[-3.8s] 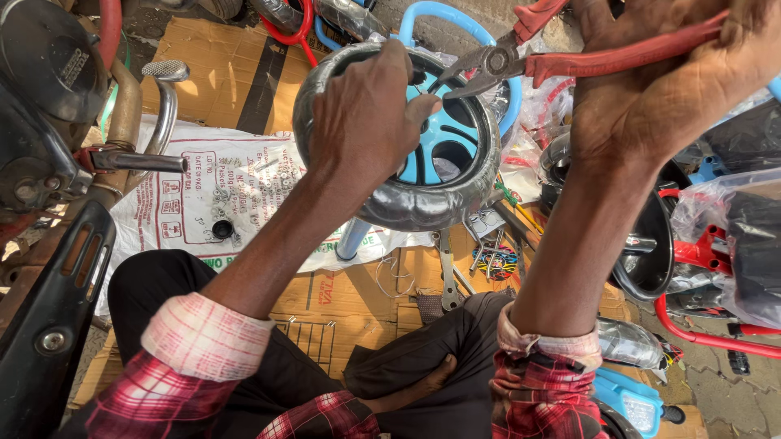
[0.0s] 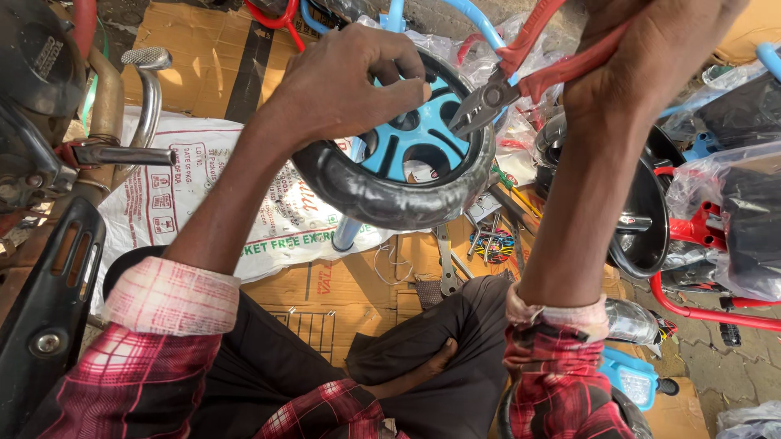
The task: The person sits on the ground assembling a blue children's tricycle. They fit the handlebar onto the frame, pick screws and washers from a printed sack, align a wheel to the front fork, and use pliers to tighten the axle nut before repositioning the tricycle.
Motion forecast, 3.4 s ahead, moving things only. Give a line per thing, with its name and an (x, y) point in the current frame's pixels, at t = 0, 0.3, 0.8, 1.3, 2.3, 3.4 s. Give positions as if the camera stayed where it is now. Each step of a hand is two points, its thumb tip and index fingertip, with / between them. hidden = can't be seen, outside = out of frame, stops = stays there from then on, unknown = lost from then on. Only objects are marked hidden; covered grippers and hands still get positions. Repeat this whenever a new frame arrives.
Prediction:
red-handled pliers: (522, 76) (516, 80) (532, 63) (524, 38) (531, 32) (521, 61)
left hand: (421, 94)/(413, 84) (421, 102)/(411, 93) (416, 106)/(402, 84) (415, 87)/(402, 88) (424, 93)/(427, 68) (412, 107)/(420, 85)
right hand: outside outside outside/(658, 12) outside outside/(651, 31) (712, 27)/outside

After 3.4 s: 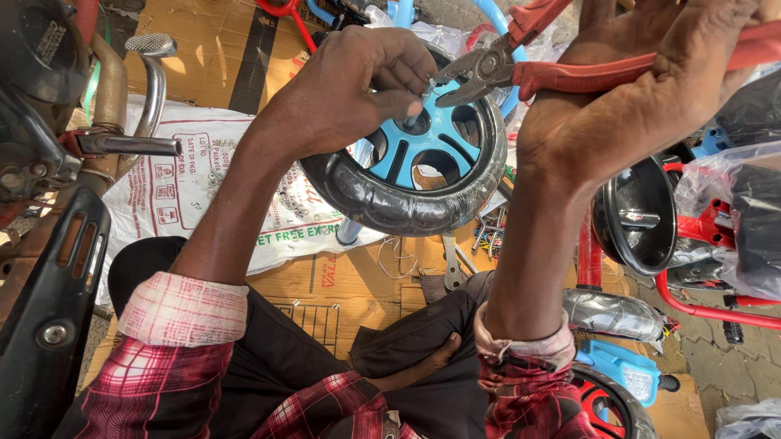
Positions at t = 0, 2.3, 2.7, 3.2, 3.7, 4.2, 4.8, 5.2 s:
red-handled pliers: (530, 56) (538, 35) (532, 70) (514, 44) (504, 35) (495, 43) (496, 42) (501, 35)
left hand: (417, 102)/(427, 79) (443, 103)/(426, 73) (427, 89)/(419, 89) (421, 100)/(416, 84) stops
right hand: (728, 24)/outside outside (718, 50)/outside outside outside/(597, 17) outside/(596, 25) outside/(600, 7) outside

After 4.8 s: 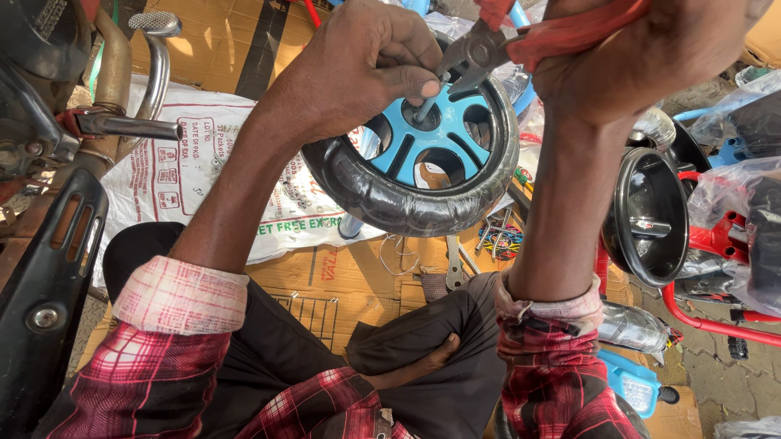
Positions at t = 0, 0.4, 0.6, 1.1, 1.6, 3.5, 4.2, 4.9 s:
red-handled pliers: (512, 37) (518, 29) (513, 29) (570, 32) (545, 61) (534, 32) (477, 227) (423, 234)
blue tricycle frame: (351, 226) (351, 226) (352, 226) (352, 226) (353, 228) (352, 226) (362, 228) outside
black wheel with blue hub: (414, 134) (414, 132) (412, 132) (412, 134) (411, 133) (414, 130) (408, 125) (396, 115)
left hand: (436, 87)/(432, 75) (434, 92)/(431, 77) (438, 108)/(434, 80) (438, 91)/(440, 74) (433, 90)/(438, 71) (438, 96)/(440, 75) (436, 67)/(433, 48) (396, 181)/(382, 152)
right hand: outside/(626, 3) outside outside outside/(698, 14) outside/(702, 30) outside (525, 208)/(494, 212) (478, 98)/(481, 74)

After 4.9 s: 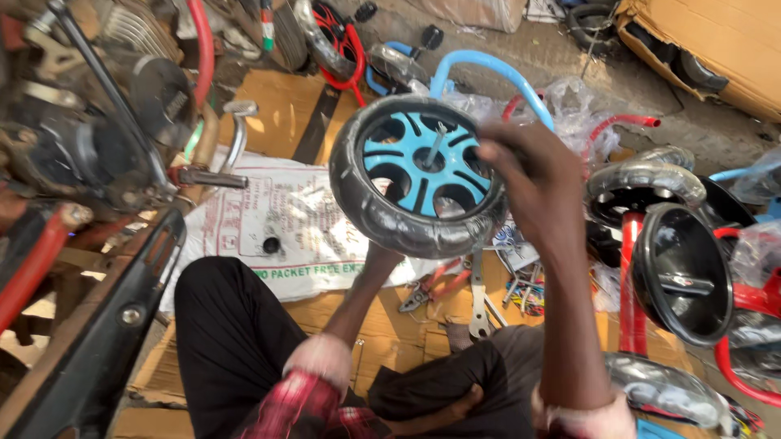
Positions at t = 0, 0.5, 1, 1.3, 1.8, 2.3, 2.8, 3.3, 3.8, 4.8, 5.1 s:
blue tricycle frame: (470, 61) (474, 53) (500, 202) (467, 201) (421, 199) (433, 207) (533, 198) (442, 215) (394, 208) (414, 188) (408, 195)
black wheel with blue hub: (421, 173) (447, 131) (482, 99) (482, 87) (484, 67) (392, 77) (362, 185) (377, 289) (372, 294) (381, 285) (379, 287)
left hand: (425, 235)/(412, 208) (456, 189)/(443, 170) (491, 162)/(460, 134) unknown
right hand: (485, 154)/(487, 134) (476, 97)/(473, 92) (652, 105)/(605, 88) (444, 284)/(430, 287) (387, 264)/(379, 253) (453, 272)/(450, 257) outside/(746, 205) (512, 144)/(484, 166) (408, 121)/(391, 143) (426, 105)/(427, 105) (423, 120)/(440, 107)

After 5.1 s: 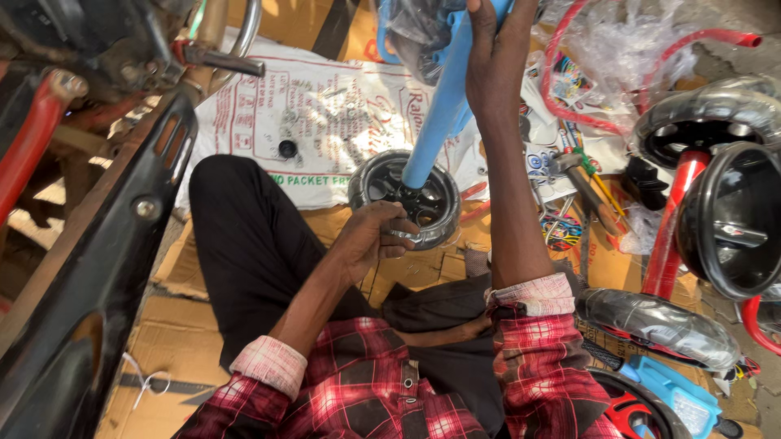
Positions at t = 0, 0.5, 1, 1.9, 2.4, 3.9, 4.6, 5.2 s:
red-handled pliers: (472, 202) (472, 202) (472, 202) (472, 202) (472, 202) (511, 218) (551, 219) (551, 219)
left hand: (395, 206)/(400, 215) (374, 250)/(374, 245) (404, 314)/(383, 298) (412, 336)/(405, 330) (407, 349)/(390, 335) (385, 232)/(374, 233) (339, 151)/(342, 141) (375, 81)/(372, 79)
right hand: outside (471, 183)/(488, 165) (455, 236)/(452, 231) (403, 274)/(416, 273) (432, 275)/(435, 261) (511, 224)/(529, 206) (499, 193)/(507, 186) (481, 191)/(488, 187)

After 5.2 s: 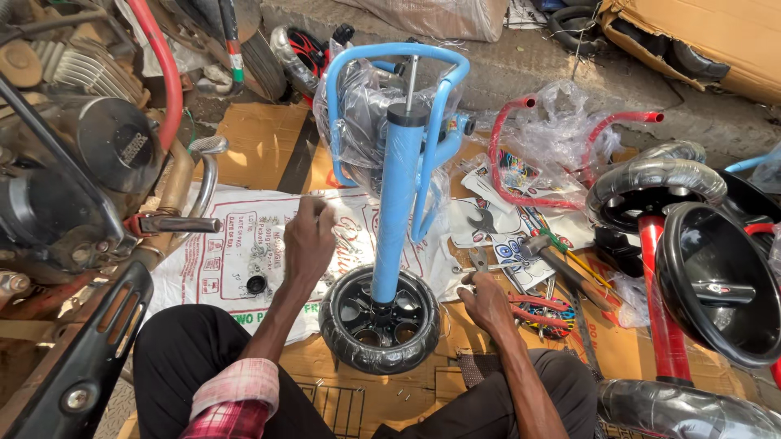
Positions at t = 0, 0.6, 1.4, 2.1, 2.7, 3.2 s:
blue tricycle frame: (398, 195) (398, 195) (398, 195) (413, 228) (408, 220) (383, 222)
black wheel with blue hub: (379, 318) (379, 318) (379, 318) (383, 328) (371, 321) (361, 313)
left hand: (331, 208)/(329, 207) (410, 51)/(410, 49) (404, 4)/(421, 37) (446, 89)/(440, 120) (427, 147)/(427, 167) (354, 152)/(361, 165)
right hand: (460, 289)/(467, 283) (446, 293)/(453, 285) (442, 298)/(447, 290) (407, 317)/(427, 314) (398, 322)/(420, 305) (389, 314)/(410, 305)

